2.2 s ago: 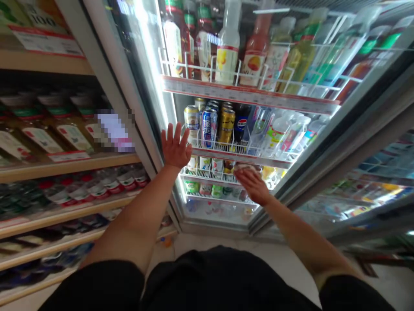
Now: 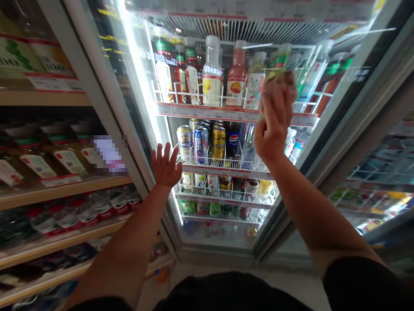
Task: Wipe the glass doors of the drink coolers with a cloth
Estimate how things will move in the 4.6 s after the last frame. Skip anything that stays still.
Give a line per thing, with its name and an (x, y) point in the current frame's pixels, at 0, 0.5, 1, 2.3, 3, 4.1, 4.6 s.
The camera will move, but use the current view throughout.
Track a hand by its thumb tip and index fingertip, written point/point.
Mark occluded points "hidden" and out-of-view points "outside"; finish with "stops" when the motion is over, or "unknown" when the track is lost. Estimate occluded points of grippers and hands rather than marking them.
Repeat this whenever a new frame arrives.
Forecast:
beige cleaning cloth: (279, 87) (195, 163) (200, 177) (202, 99) (187, 105) hidden (163, 168)
left hand: (182, 164)/(177, 148) (195, 178)/(184, 163) (211, 185)/(218, 175) (212, 121)/(218, 97) (202, 125)/(204, 104) unknown
right hand: (263, 120)/(266, 93) (200, 180)/(187, 167) (262, 168)/(269, 154) (263, 171)/(270, 158) (262, 171)/(269, 158) (263, 171)/(267, 157) (262, 171)/(264, 157)

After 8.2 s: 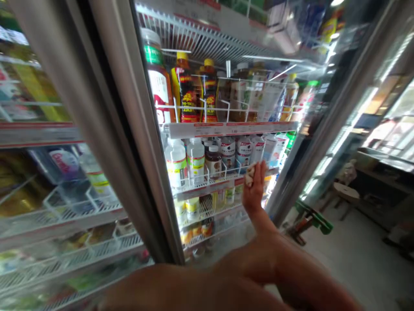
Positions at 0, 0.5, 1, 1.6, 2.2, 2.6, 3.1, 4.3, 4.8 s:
beige cleaning cloth: (250, 175) (277, 154) (292, 140) (281, 158) (260, 176) (268, 177) (266, 178) (260, 163) (260, 166)
right hand: (249, 180)/(259, 164) (272, 162)/(278, 147) (276, 153)/(285, 138) (266, 170)/(278, 158) (254, 184)/(257, 174) (263, 182)/(270, 172) (262, 184)/(265, 175) (249, 179)/(256, 167) (248, 178)/(255, 164)

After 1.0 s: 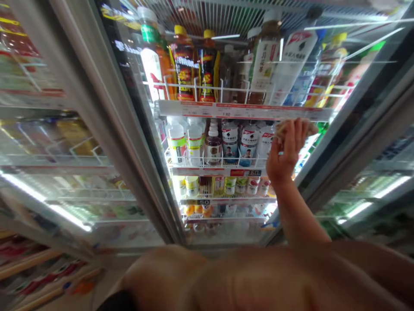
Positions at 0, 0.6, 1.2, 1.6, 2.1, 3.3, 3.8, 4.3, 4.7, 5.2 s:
beige cleaning cloth: (294, 130) (280, 152) (248, 168) (261, 173) (257, 174) (248, 153) (246, 156) (222, 150) (233, 153) (229, 154)
right hand: (272, 145)/(284, 126) (259, 165)/(271, 151) (243, 176)/(241, 165) (257, 178)/(260, 167) (255, 179)/(253, 168) (235, 170)/(236, 156) (233, 168)/(236, 152) (223, 159)/(210, 147) (232, 163)/(223, 149) (230, 162)/(222, 147)

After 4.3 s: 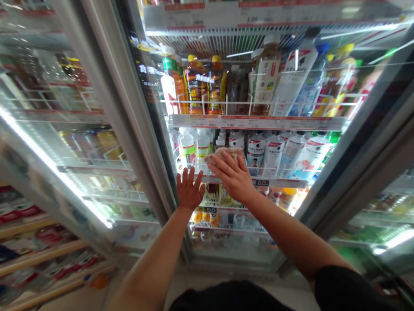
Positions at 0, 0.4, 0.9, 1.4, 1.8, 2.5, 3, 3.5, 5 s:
beige cleaning cloth: (224, 158) (236, 161) (231, 161) (237, 178) (244, 188) (270, 156) (251, 140) (216, 138) (243, 128)
right hand: (226, 166)/(213, 155) (235, 171)/(225, 157) (233, 170)/(224, 155) (240, 187)/(228, 177) (248, 197)/(236, 189) (256, 174)/(255, 160) (237, 158)/(235, 139) (218, 150)/(204, 133) (236, 151)/(226, 134)

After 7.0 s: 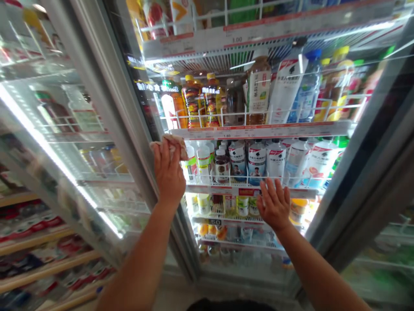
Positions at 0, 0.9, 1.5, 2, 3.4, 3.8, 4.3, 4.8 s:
beige cleaning cloth: (170, 147) (181, 178) (186, 180) (189, 179) (203, 194) (223, 217) (219, 205) (214, 188)
left hand: (180, 167)/(181, 150) (188, 194)/(190, 181) (198, 198)/(196, 186) (200, 194)/(202, 181) (211, 207)/(212, 194) (222, 224)/(230, 217) (221, 214)/(229, 206) (218, 197)/(222, 184)

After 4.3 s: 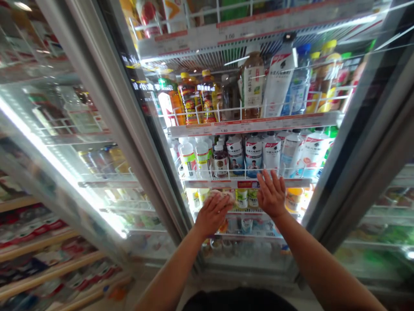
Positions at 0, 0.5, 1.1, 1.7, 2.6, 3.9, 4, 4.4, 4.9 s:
beige cleaning cloth: (220, 198) (214, 182) (218, 163) (190, 107) (245, 143) (296, 121) (271, 134) (275, 146) (277, 158)
left hand: (221, 206)/(229, 198) (218, 190)/(222, 178) (223, 178)/(228, 165) (211, 130)/(207, 107) (255, 171)/(261, 154) (214, 178)/(211, 162) stops
right hand: (260, 189)/(259, 175) (260, 188)/(258, 175) (265, 165)/(273, 148) (266, 166)/(273, 150) (272, 167)/(280, 151) (278, 135)/(284, 112) (264, 145)/(262, 126) (269, 152)/(268, 133) (275, 165)/(267, 151)

